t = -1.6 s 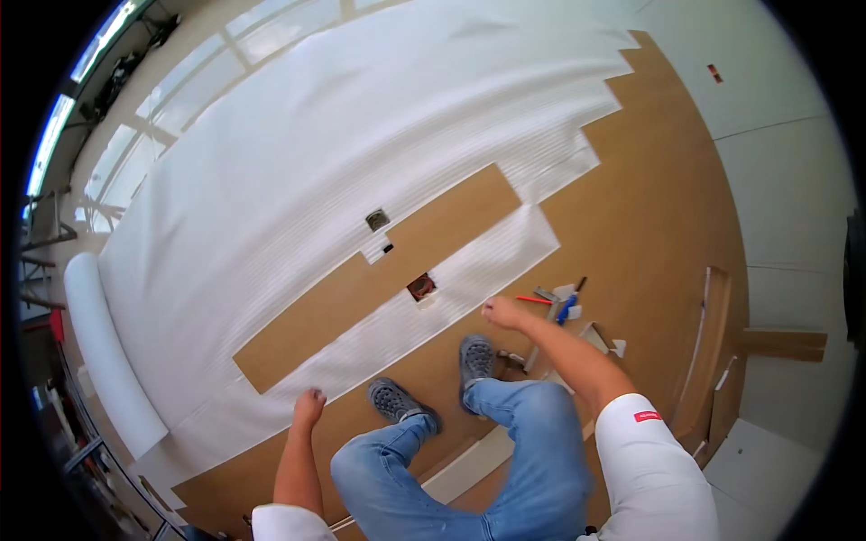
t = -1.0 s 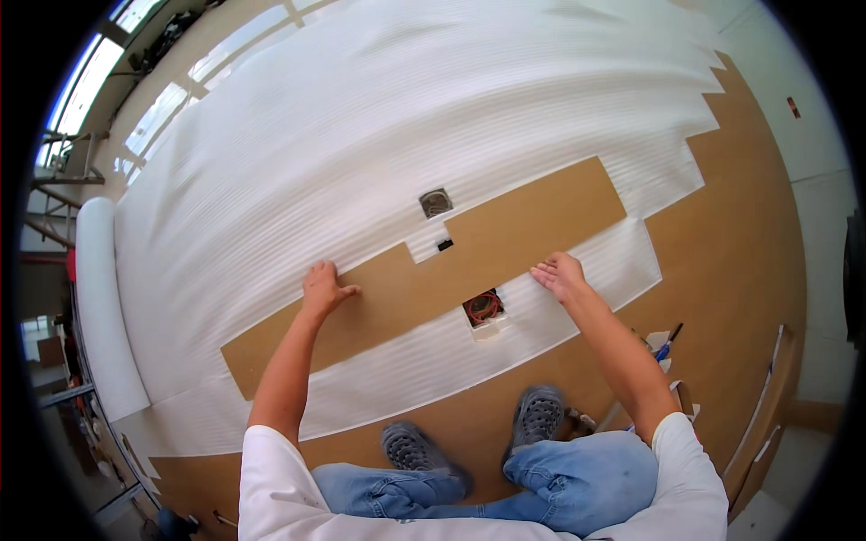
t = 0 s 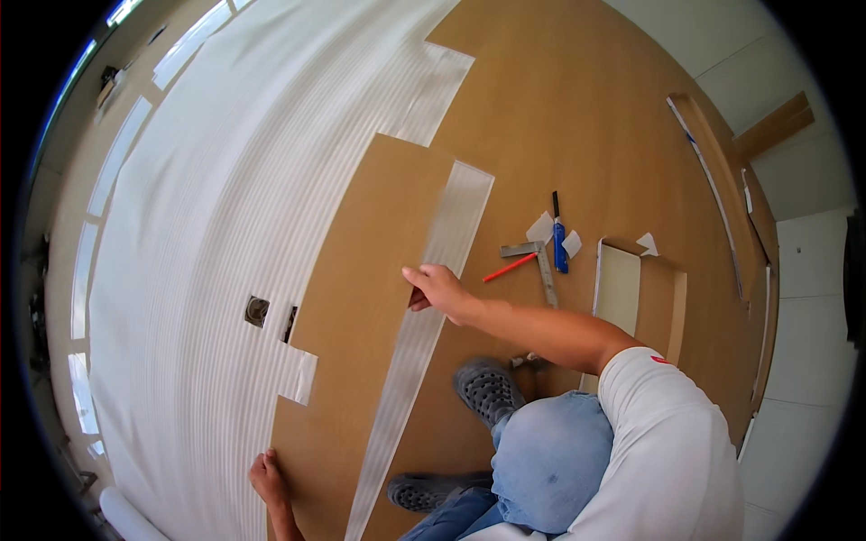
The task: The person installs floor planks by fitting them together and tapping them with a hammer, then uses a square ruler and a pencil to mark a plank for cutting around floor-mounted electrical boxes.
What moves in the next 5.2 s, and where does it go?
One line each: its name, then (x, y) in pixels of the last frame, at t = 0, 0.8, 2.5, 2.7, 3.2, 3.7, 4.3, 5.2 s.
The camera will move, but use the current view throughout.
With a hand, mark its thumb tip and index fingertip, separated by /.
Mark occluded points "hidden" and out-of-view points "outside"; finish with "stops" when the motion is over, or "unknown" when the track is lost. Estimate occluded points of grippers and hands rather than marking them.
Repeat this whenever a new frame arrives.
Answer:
notched wooden floor plank: (355, 338) (393, 330) (400, 363) (401, 366) (404, 360) (402, 364) (400, 357) (404, 343)
claw hammer: (540, 362) (540, 362) (540, 362) (540, 362) (540, 362) (540, 362) (560, 349) (404, 138)
left hand: (265, 448)/(270, 468) (305, 427)/(307, 442) (324, 416)/(327, 431) (334, 414)/(334, 431) (362, 423)/(336, 429) (356, 424)/(332, 430) (365, 439)/(335, 428) (360, 447)/(334, 436)
right hand: (405, 268)/(402, 285) (447, 271)/(448, 288) (455, 267)/(471, 283) (457, 264)/(475, 281) (463, 261)/(481, 278) (516, 326)/(533, 339) (542, 357)/(559, 354) (385, 155)/(384, 155)

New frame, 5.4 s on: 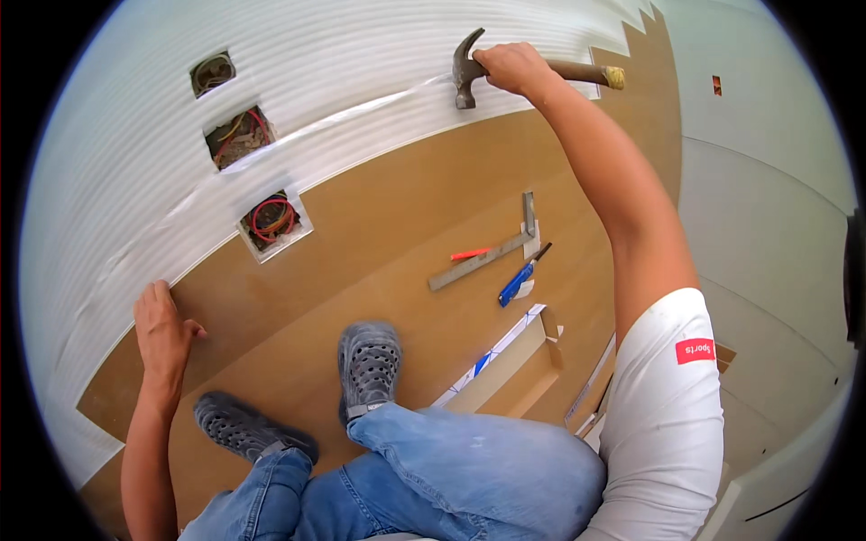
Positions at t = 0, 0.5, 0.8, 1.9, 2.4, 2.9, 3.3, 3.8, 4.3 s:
notched wooden floor plank: (325, 250) (326, 251) (327, 250) (328, 248) (324, 248) (305, 256) stops
claw hammer: (530, 70) (530, 70) (531, 72) (545, 68) (542, 70) (477, 241) (446, 342) (457, 312) (448, 345)
left hand: (187, 330)/(168, 301) (180, 333)/(162, 300) (179, 333)/(161, 296) (178, 336)/(159, 294) (176, 335)/(157, 291) (162, 299)/(149, 290) (161, 302)/(145, 300) (108, 354)/(101, 361) (114, 367)/(101, 359)
right hand: (495, 65)/(487, 67) (494, 75)/(489, 69) (497, 76)/(490, 68) (515, 69)/(505, 69) (512, 71)/(507, 69) (459, 234)/(477, 232) (435, 310)/(444, 305) (454, 298)/(471, 290) (440, 282)/(459, 281)

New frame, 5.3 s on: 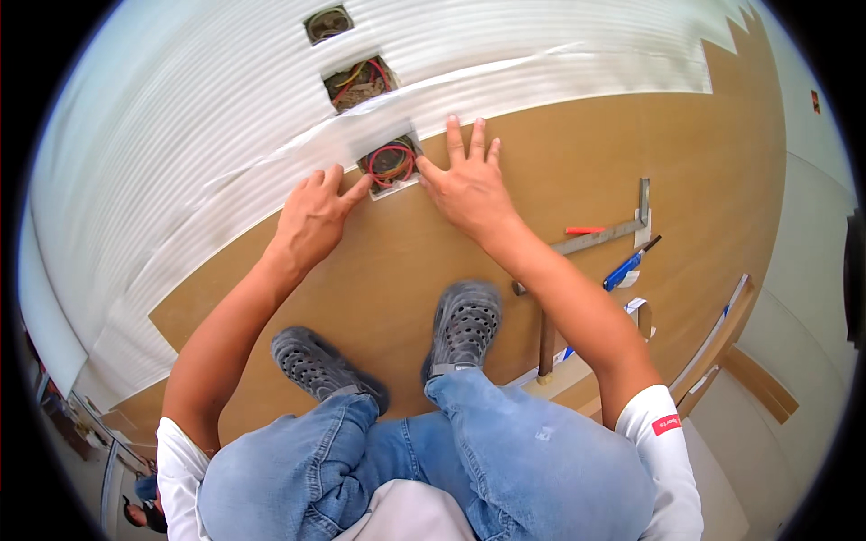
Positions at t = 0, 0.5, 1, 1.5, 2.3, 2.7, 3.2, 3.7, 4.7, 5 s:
uncut wooden floor plank: (548, 388) (548, 388) (548, 388) (548, 388) (548, 388) (548, 388) (496, 390) (526, 406) (573, 435) (624, 486)
left hand: (335, 203)/(368, 178) (338, 195)/(366, 163) (344, 180)/(359, 147) (302, 235)/(302, 200) (267, 253)/(252, 220) (227, 271)/(217, 242) (186, 235)/(182, 208) (192, 204)/(191, 182) (358, 176)/(364, 135) (389, 209)/(409, 186)
right hand: (424, 175)/(423, 156) (427, 174)/(420, 151) (448, 154)/(446, 116) (576, 236)/(585, 218) (572, 141)/(604, 134) (585, 251)/(593, 239) (514, 373)/(524, 386) (538, 403)/(544, 405) (497, 455)/(508, 447) (637, 499)/(647, 495)

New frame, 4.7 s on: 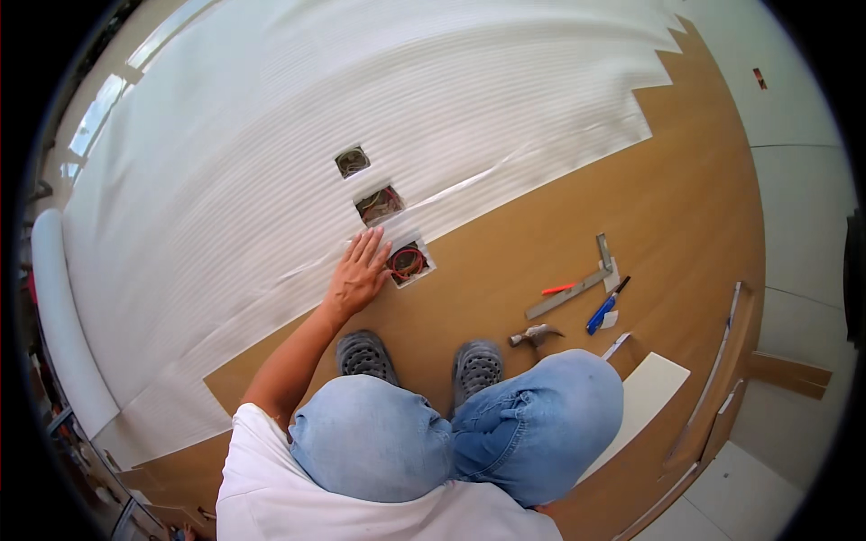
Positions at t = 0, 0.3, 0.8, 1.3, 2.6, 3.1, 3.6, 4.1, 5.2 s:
uncut wooden floor plank: (593, 463) (648, 492) (809, 418) hidden (486, 160) (489, 161) (503, 160) (499, 158) (470, 174)
left hand: (387, 272)/(389, 242) (412, 294)/(424, 276) (468, 253)/(469, 239) (520, 178)/(497, 169) (298, 204)/(273, 220) (293, 227)/(282, 233) (301, 218)/(289, 225) (299, 212)/(287, 225) (300, 205)/(283, 221)
right hand: (526, 494)/(536, 488) (666, 503)/(676, 498) unknown

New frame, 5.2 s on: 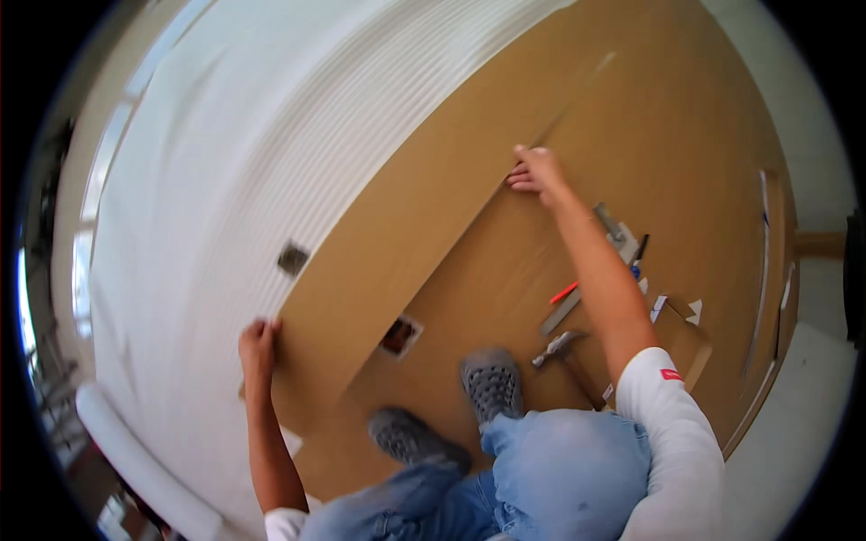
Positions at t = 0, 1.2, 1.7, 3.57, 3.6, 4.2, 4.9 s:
uncut wooden floor plank: (413, 223) (393, 256) (418, 226) (389, 250) (384, 254) (399, 235) (390, 250)
metal square ruler: (602, 266) (602, 266) (602, 266) (602, 266) (602, 266) (602, 266) (600, 237)
left hand: (275, 319)/(269, 339) (270, 346)/(273, 349) (308, 390)/(306, 392) (290, 390)/(298, 402) (291, 389)/(299, 403) (317, 385)/(297, 389) (329, 403)/(299, 396)
right hand: (519, 147)/(516, 160) (483, 203)/(505, 200) (476, 206)/(493, 202) (499, 205)/(503, 219) (503, 210)/(506, 224) (600, 272)/(604, 276) (584, 256)/(594, 259)

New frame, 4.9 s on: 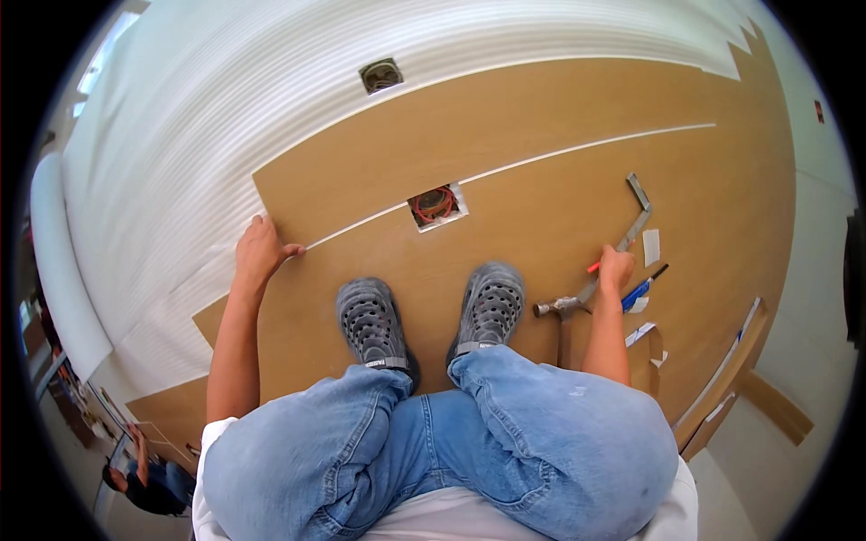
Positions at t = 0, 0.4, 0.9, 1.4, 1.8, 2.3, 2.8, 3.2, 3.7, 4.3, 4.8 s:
uncut wooden floor plank: (463, 130) (445, 132) stops
metal square ruler: (625, 242) (541, 180) (397, 212) (345, 150) (371, 171) (382, 164) stops
red pencil: (598, 265) (557, 231) (516, 175) (517, 185) (525, 181) (500, 222) (491, 216) (461, 238) (440, 215) (389, 140) (404, 191)
left hand: (298, 251)/(270, 228) (357, 197)/(342, 181) (334, 229)/(356, 230) (321, 229)/(320, 201) (320, 121)/(319, 120) (341, 122)/(340, 104) (338, 122)/(339, 106) (337, 122)/(338, 106) (354, 126)/(338, 106) (367, 133)/(341, 107) (368, 131)/(340, 106)
right hand: (606, 248)/(611, 257) (549, 232)/(559, 213) (517, 178)/(510, 172) (520, 190)/(513, 189) (522, 194)/(515, 191) (500, 236)/(496, 233) (492, 234)/(490, 230) (469, 255)/(471, 250) (459, 238)/(455, 223) (422, 172)/(406, 149) (437, 226)/(424, 200)

